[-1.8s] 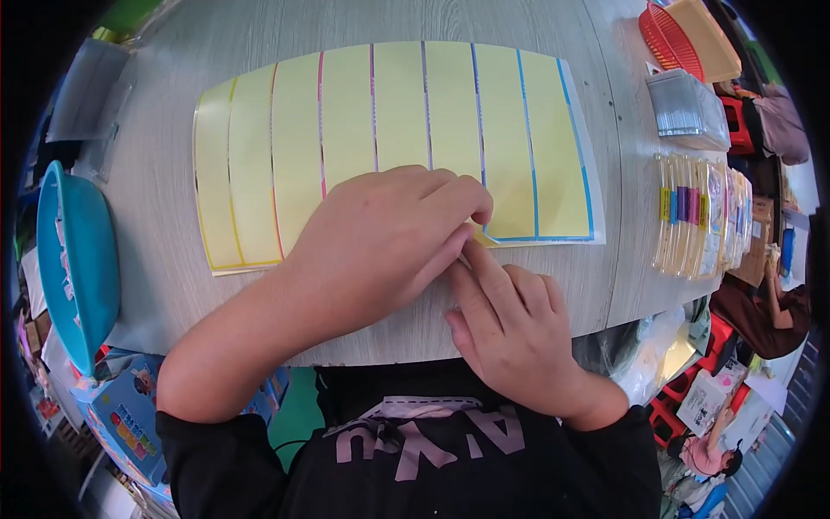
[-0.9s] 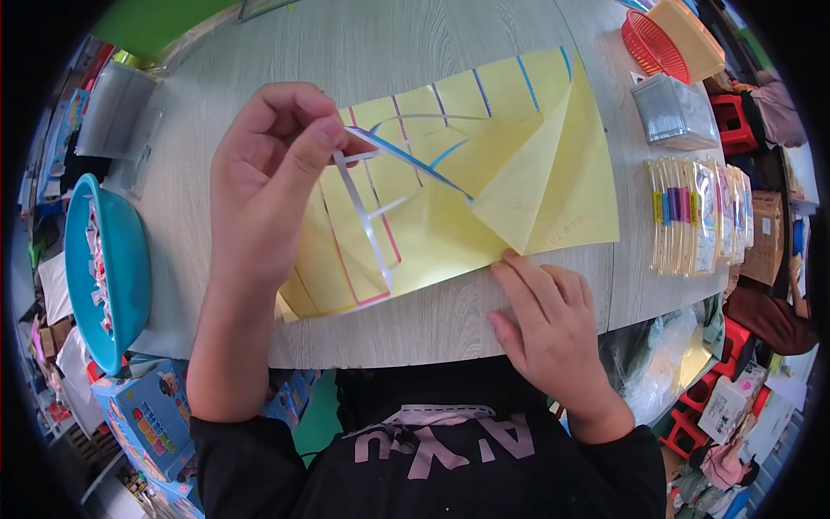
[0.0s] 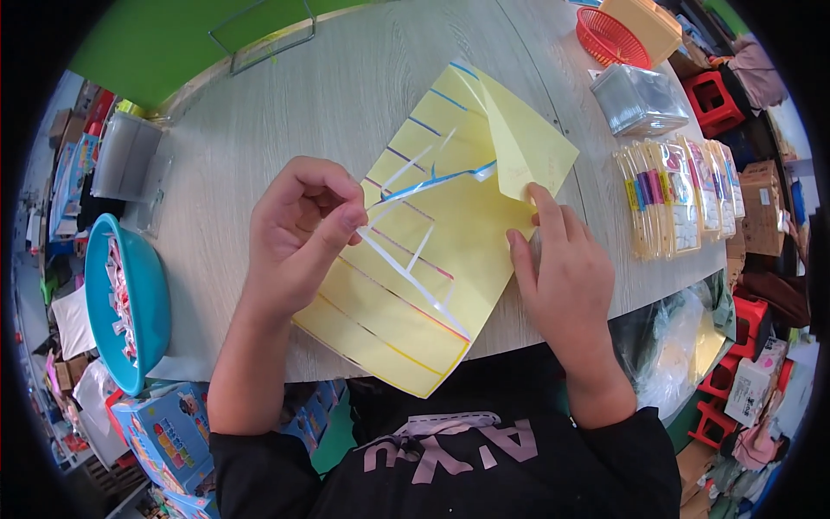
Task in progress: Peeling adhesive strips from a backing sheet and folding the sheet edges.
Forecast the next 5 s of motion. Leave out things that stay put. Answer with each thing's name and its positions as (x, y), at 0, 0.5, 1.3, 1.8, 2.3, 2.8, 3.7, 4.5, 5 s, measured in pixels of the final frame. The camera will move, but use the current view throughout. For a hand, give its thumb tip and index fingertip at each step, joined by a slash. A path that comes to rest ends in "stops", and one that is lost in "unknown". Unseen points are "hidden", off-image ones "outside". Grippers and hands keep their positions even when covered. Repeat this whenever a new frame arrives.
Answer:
yellow backing sheet: (428, 231) (431, 237) (404, 211) (391, 234) (403, 219) (412, 219) (448, 199) stops
lattice of colored adhesive strips: (396, 214) (405, 223) (380, 217) (357, 219) (293, 209) (314, 214) (313, 187) (332, 190) (320, 193)
left hand: (357, 212)/(349, 192) (377, 226)/(371, 201) (362, 217)/(361, 195) (339, 186)/(339, 160) (228, 145)/(240, 123) (229, 169)/(237, 140) (260, 184)/(255, 148) (362, 335)/(346, 327) (293, 318)/(268, 303)
right hand: (518, 238)/(538, 186) (553, 186)/(566, 191) (546, 211)/(559, 179) (439, 318)/(431, 280) (466, 315)/(459, 259) (474, 327)/(469, 302) (508, 322)/(512, 271) stops

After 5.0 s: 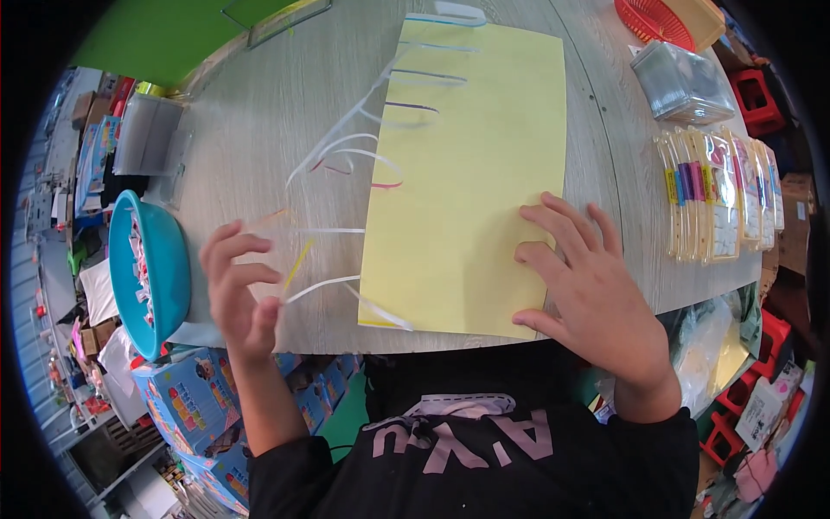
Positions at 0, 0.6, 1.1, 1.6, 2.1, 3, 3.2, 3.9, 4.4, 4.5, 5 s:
yellow backing sheet: (467, 175) (469, 172) (472, 169) (475, 170) (477, 172) (480, 175) (484, 178) (484, 180) (490, 175) stops
lattice of colored adhesive strips: (335, 166) (348, 153) (334, 140) (357, 117) (319, 142) (358, 121) (333, 115) (393, 127) (333, 97) (333, 101) (338, 130)
left hand: (301, 292)/(280, 276) (355, 328)/(350, 321) (227, 283)/(206, 249) (367, 182)/(364, 170) (254, 149)/(262, 150) (358, 108)/(340, 114) (296, 109)/(282, 119) (492, 4)/(445, 2) outside/(314, 13) outside/(312, 19) outside/(285, 8)

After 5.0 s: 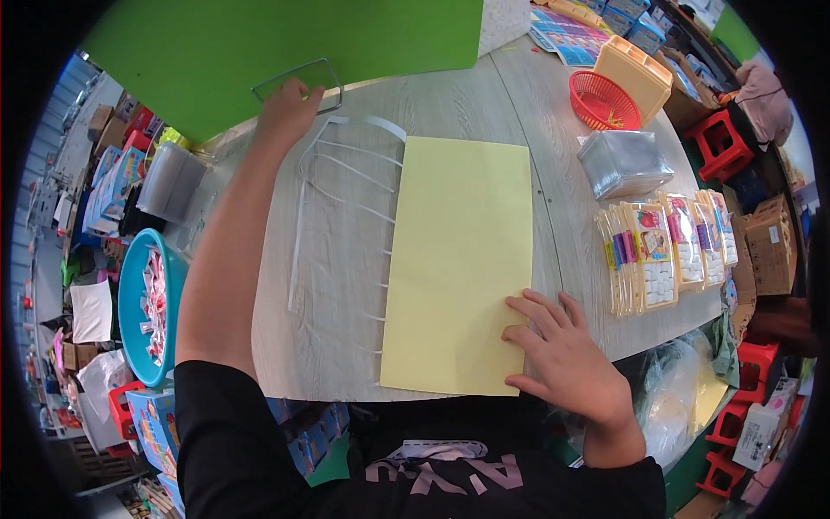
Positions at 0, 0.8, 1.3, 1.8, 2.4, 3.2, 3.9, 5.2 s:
yellow backing sheet: (462, 262) (472, 273) (474, 271) (488, 273) (490, 265) (448, 141) (469, 219) (474, 231)
lattice of colored adhesive strips: (340, 214) (353, 252) (352, 257) (363, 269) (367, 264) (342, 73) (411, 235) (422, 256)
left hand: (324, 92)/(306, 95) (415, 178)/(420, 141) (408, 173)/(418, 141) (365, 126)/(388, 122) (335, 183)/(350, 181) (280, 193)/(292, 182) (411, 391)/(423, 384) (435, 395)/(438, 361)
right hand: (515, 380)/(514, 338) (452, 236)/(458, 191) (439, 203)/(450, 158) (451, 209)/(463, 150) (457, 205)/(464, 145) (456, 21)/outside (462, 337)/(450, 310) (450, 343)/(451, 336)

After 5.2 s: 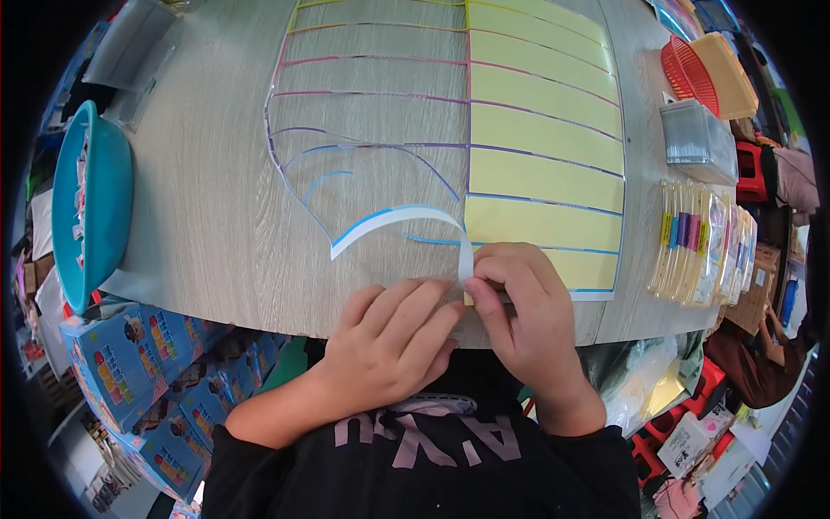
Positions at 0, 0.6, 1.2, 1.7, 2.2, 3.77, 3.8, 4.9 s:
yellow backing sheet: (545, 136) (539, 142) (515, 149) (454, 159) (427, 134) (424, 190) (420, 193) (437, 223)
lattice of colored adhesive strips: (447, 147) (470, 142) (521, 115) (583, 150) (552, 135) (523, 179) (521, 182) (510, 207)
left hand: (434, 339)/(451, 298) (432, 332)/(461, 300) (414, 331)/(446, 300) (337, 293)/(324, 274) (325, 268)/(307, 215) (357, 248)/(316, 160) (360, 250)/(317, 159) (416, 326)/(393, 242)
right hand: (478, 279)/(484, 270) (495, 267)/(499, 259) (623, 227)/(603, 224) (762, 239)/(743, 223) (773, 296)/(764, 282) (459, 374)/(458, 344) (463, 368)/(460, 340) (474, 291)/(456, 286)

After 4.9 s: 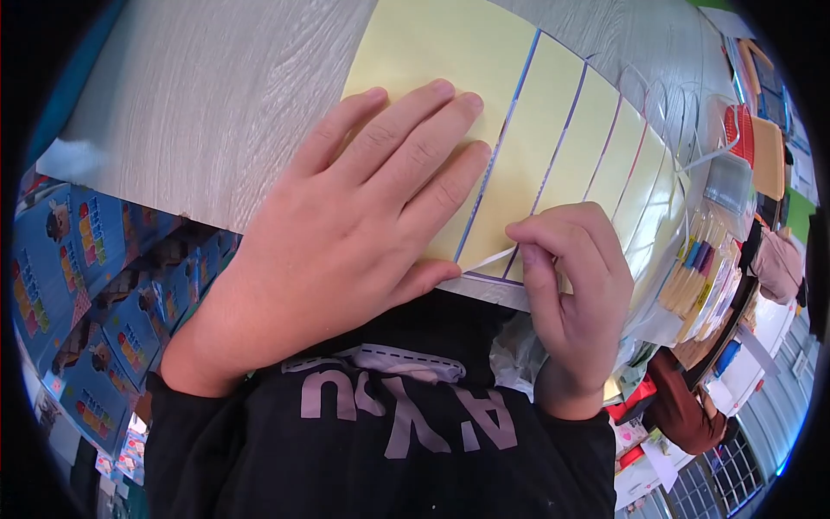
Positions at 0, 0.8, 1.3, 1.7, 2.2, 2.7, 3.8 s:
yellow backing sheet: (532, 149) (513, 168) (509, 199) (489, 184) (476, 165) (447, 133) (346, 6)
lattice of colored adhesive strips: (597, 169) (612, 205) (620, 226) (620, 225) (624, 232) (633, 244) (606, 300)
left hand: (455, 266)/(463, 150) (438, 261)/(458, 154) (388, 267)/(442, 169) (347, 253)/(400, 149) (290, 209)/(351, 107) (301, 129)/(311, 44) (213, 20)/outside
right hand: (532, 242)/(521, 230) (686, 286)/(689, 272) (726, 326)/(732, 311) (735, 345)/(742, 331) (733, 377)/(741, 365) (725, 405)/(733, 395) (685, 485)/(694, 476)

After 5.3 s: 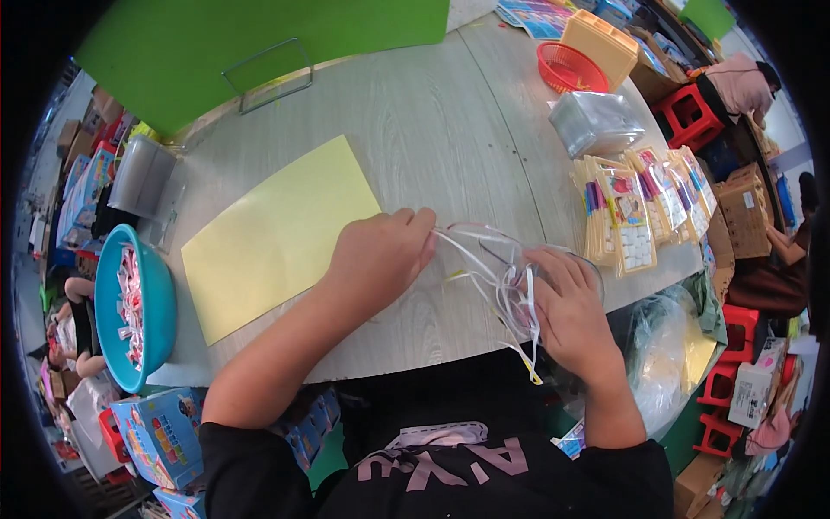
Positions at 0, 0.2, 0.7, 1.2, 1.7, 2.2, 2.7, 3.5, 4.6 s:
lattice of colored adhesive strips: (506, 279) (481, 280) (455, 262) (409, 162) outside (520, 38) (291, 78) (203, 137) (252, 152)
left hand: (429, 240)/(416, 235) (399, 220)/(386, 217) (410, 245)/(411, 225) (415, 163)/(463, 155) (443, 32)/outside (335, 26)/(403, 10) (232, 41)/outside (80, 128)/outside (80, 278)/outside
right hand: (529, 312)/(529, 282) (506, 340)/(517, 279) (477, 306)/(481, 262) (427, 177)/(404, 140) outside outside (245, 95)/(259, 31) (240, 209)/(202, 140) (318, 337)/(222, 35)

